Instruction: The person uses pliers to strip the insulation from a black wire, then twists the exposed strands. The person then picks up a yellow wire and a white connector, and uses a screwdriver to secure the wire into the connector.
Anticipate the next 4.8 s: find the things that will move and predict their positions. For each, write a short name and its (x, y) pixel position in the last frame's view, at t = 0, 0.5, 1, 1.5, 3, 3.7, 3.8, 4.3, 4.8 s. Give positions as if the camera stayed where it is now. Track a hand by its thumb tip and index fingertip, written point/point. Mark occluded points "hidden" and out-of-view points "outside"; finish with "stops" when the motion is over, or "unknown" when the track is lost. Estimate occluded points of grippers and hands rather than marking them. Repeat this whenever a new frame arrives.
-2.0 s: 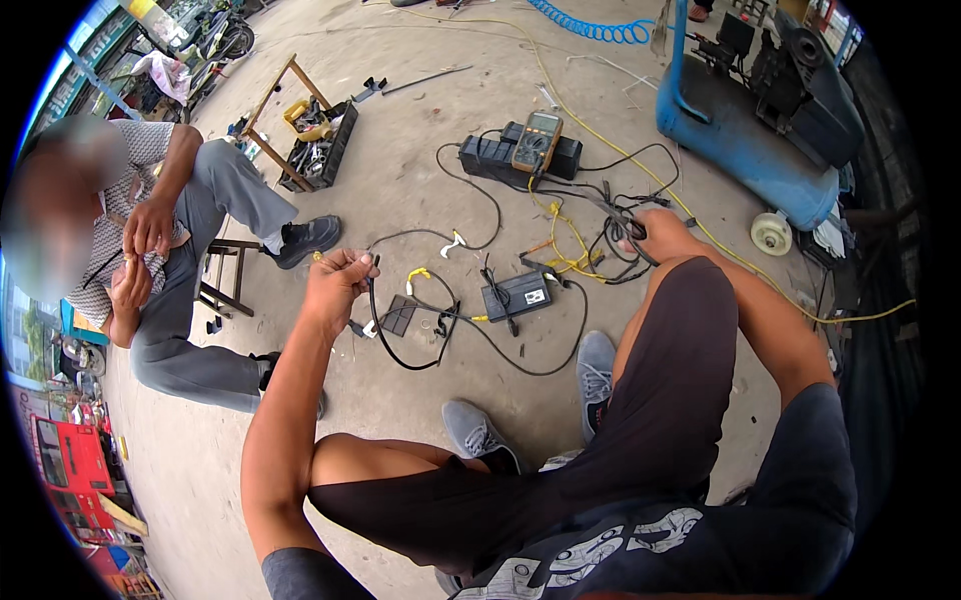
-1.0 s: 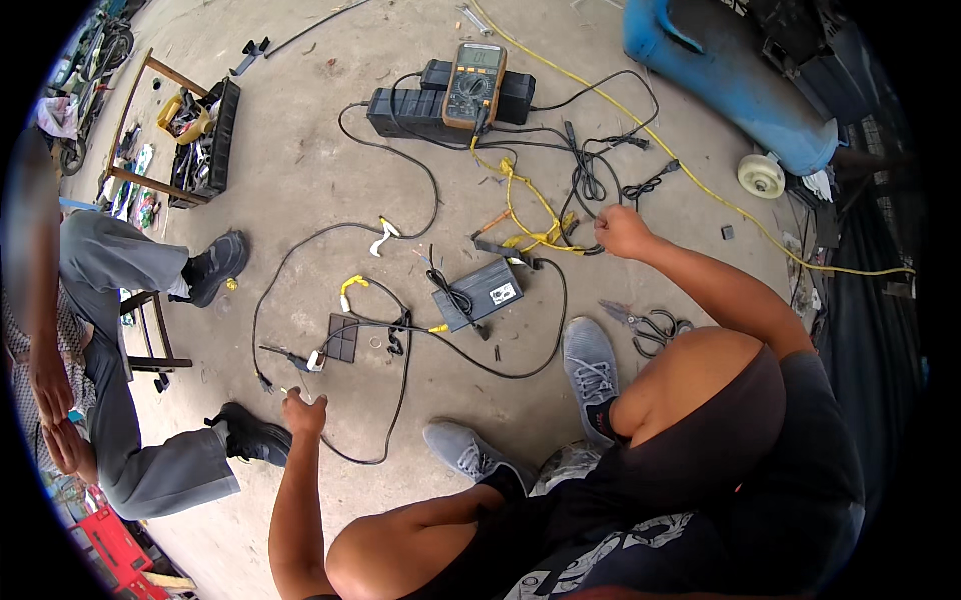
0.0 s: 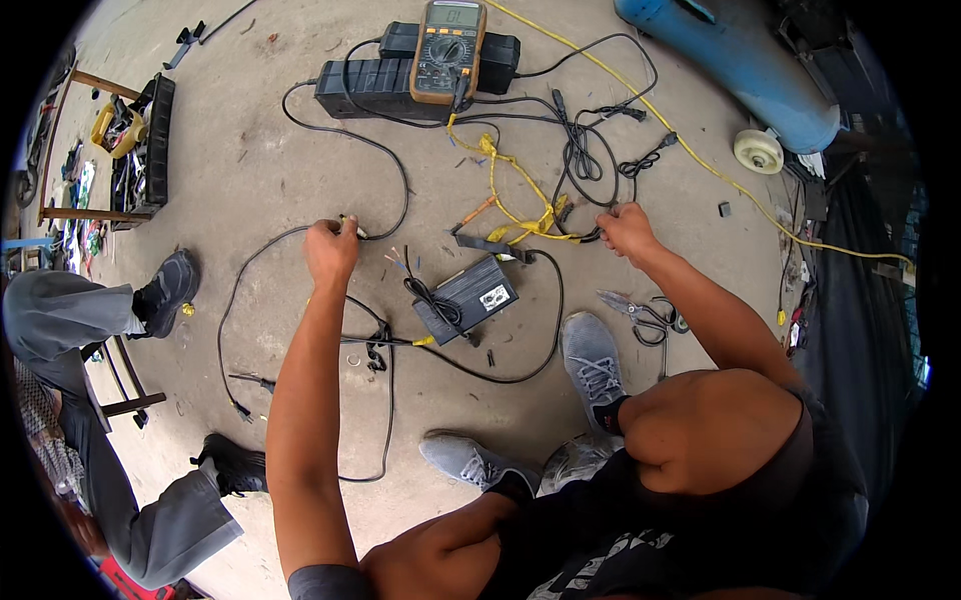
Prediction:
white connector with yellow tip: (347, 225) (348, 230) (418, 195) hidden (587, 586) (501, 502) (495, 503) (435, 494) (490, 575)
orange multimeter probe: (475, 211) (475, 211) (475, 211) (474, 206) (671, 471) (593, 229) (554, 308) (589, 296) (637, 366)
black multimeter probe: (595, 232) (606, 230) (604, 230) (606, 201) (687, 383) (630, 292) (615, 328) (670, 294) (714, 349)
left hand: (350, 219)/(336, 228) (351, 225)/(339, 233) (426, 194)/(421, 188) (461, 229)/(449, 224) (563, 370)/(511, 395) (369, 327)/(385, 229) (342, 318)/(361, 208) (338, 273)/(367, 184) (413, 330)/(396, 182)
right hand: (599, 220)/(601, 229) (610, 220)/(612, 230) (611, 210)/(616, 223) (596, 201)/(601, 211) (557, 284)/(532, 285) (459, 198)/(472, 234) (451, 225)/(472, 251) (460, 296)/(464, 231) (445, 336)/(414, 238)

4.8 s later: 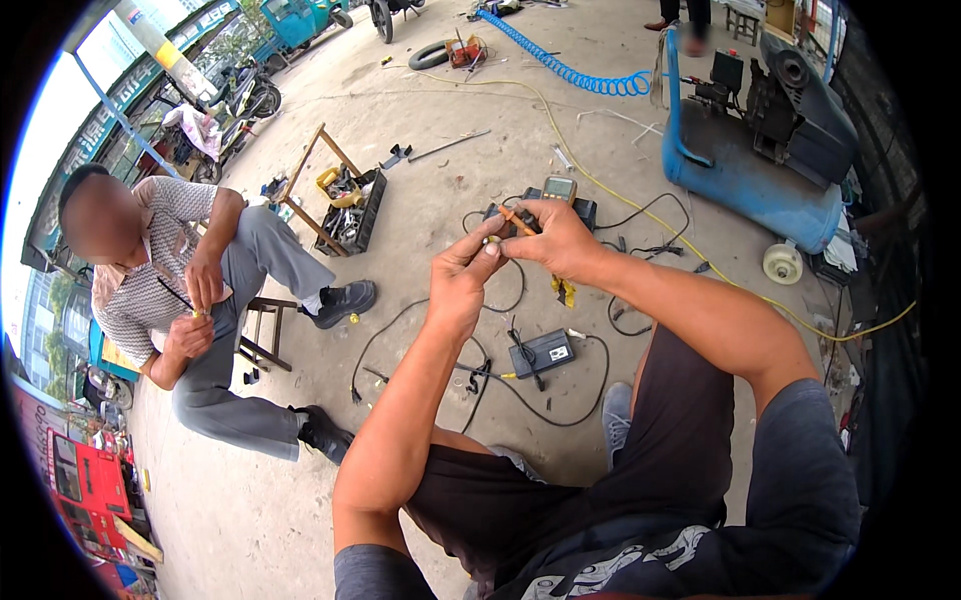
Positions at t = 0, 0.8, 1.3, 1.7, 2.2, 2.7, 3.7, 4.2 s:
left hand: (497, 245)/(501, 220) (508, 241)/(511, 215) (498, 243)/(502, 231) (474, 237)/(485, 238) (471, 239)/(481, 242) (475, 239)/(487, 243) (479, 239)/(491, 243) (470, 236)/(480, 240)
right hand: (503, 247)/(503, 234) (509, 243)/(512, 237) (510, 250)/(514, 244) (509, 239)/(521, 246) (504, 251)/(508, 248) (505, 250)/(510, 247) (508, 252)/(513, 251) (512, 253)/(516, 252)

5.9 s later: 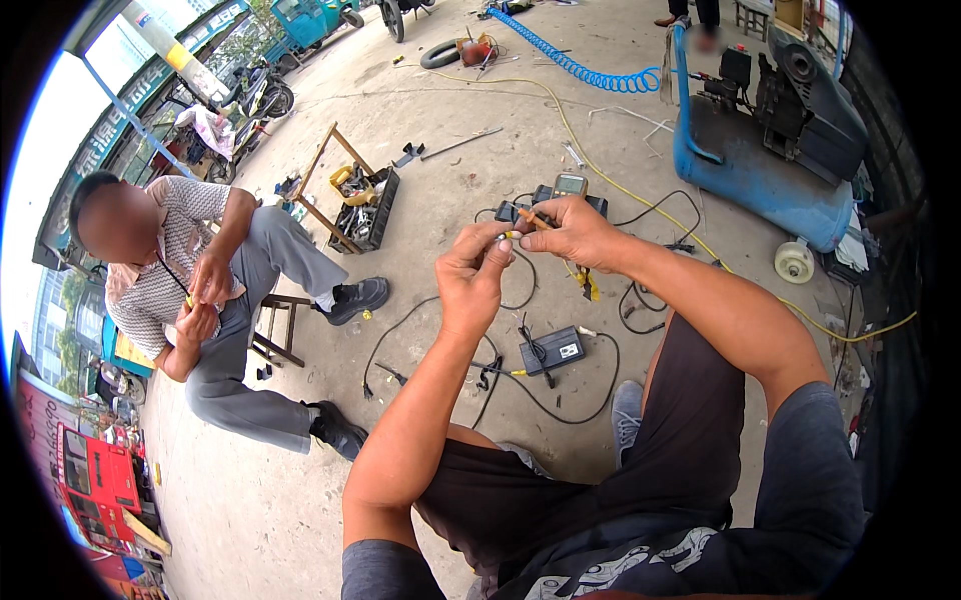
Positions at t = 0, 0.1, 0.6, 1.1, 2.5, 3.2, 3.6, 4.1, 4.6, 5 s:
white connector with yellow tip: (508, 238) (508, 238) (509, 239) (510, 238) (509, 234) (500, 250) (497, 254) stops
orange multimeter probe: (535, 220) (535, 220) (536, 219) (537, 219) (534, 221) (536, 220) (529, 226) (520, 238) (510, 249) (509, 250)
left hand: (508, 243)/(513, 229) (509, 244)/(514, 229) (512, 246)/(515, 230) (513, 245)/(516, 230) (509, 235)/(510, 238) (472, 231)/(484, 236) (472, 231)/(483, 238) (472, 232)/(481, 238) (477, 235)/(485, 238) (477, 233)/(489, 239)
right hand: (521, 243)/(521, 236) (521, 242)/(522, 236) (523, 242)/(523, 235) (524, 242)/(523, 234) (524, 243)/(529, 243) (521, 231)/(544, 250) (517, 238)/(537, 256) stops

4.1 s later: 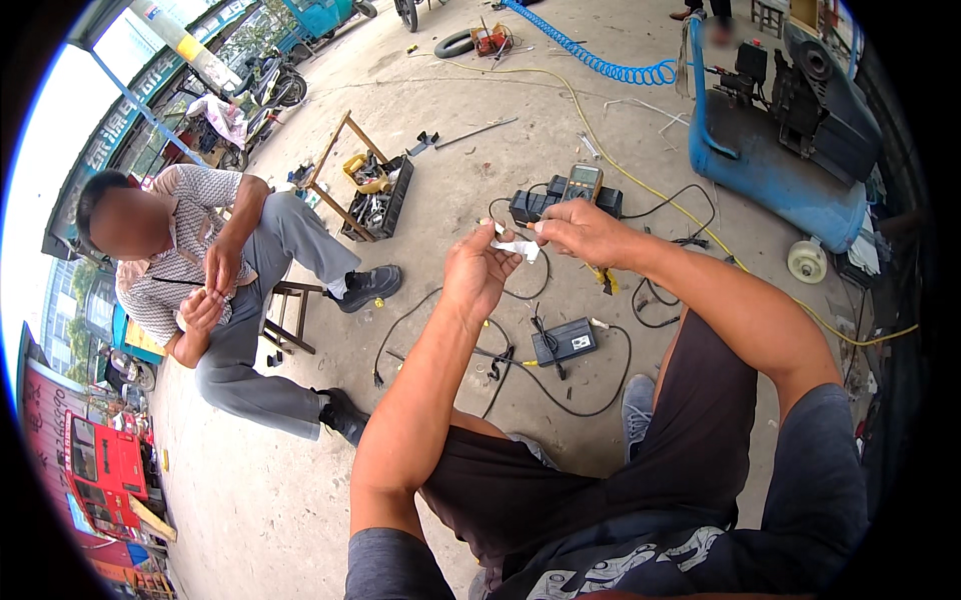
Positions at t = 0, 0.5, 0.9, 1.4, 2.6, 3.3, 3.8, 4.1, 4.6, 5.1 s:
white connector with yellow tip: (515, 246) (512, 248) (514, 249) (502, 236) (491, 222) (491, 220) (504, 230) (515, 248) (524, 256) (525, 257)
orange multimeter probe: (535, 226) (524, 238) (524, 238) (525, 236) (528, 233) (530, 233) (520, 256) (523, 279) (528, 290) hidden
black multimeter probe: hidden hidden hidden hidden hidden hidden (554, 208) (549, 235) (545, 249) (545, 252)
left hand: (486, 220)/(495, 227) (491, 224)/(499, 227) (492, 221)/(503, 228) (497, 220)/(507, 229) (503, 214)/(506, 219) (506, 215)/(505, 214) (510, 235)/(511, 227) (515, 252)/(515, 246) (522, 262)/(521, 253) (519, 261)/(521, 252)
right hand: (532, 229)/(550, 249) (528, 242)/(552, 251) (528, 241)/(552, 250) (530, 240)/(553, 247) (530, 236)/(538, 251) (534, 222)/(542, 242) (551, 212)/(550, 221) (551, 239)/(539, 227) (548, 255)/(545, 253) (546, 260)/(552, 263)

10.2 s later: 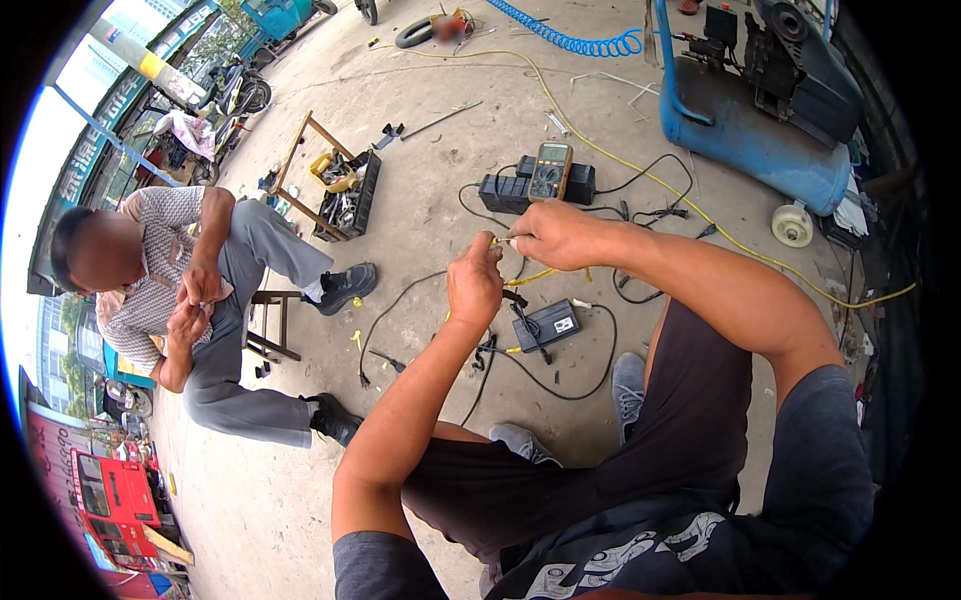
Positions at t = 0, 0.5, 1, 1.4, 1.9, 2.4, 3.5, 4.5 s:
white connector with yellow tip: (497, 244) (470, 234) stops
orange multimeter probe: hidden (515, 264) (499, 244) stops
left hand: (493, 252)/(491, 240) (481, 231)/(483, 234) (460, 227)/(470, 230) (456, 227)/(469, 232) (461, 228)/(470, 233) stops

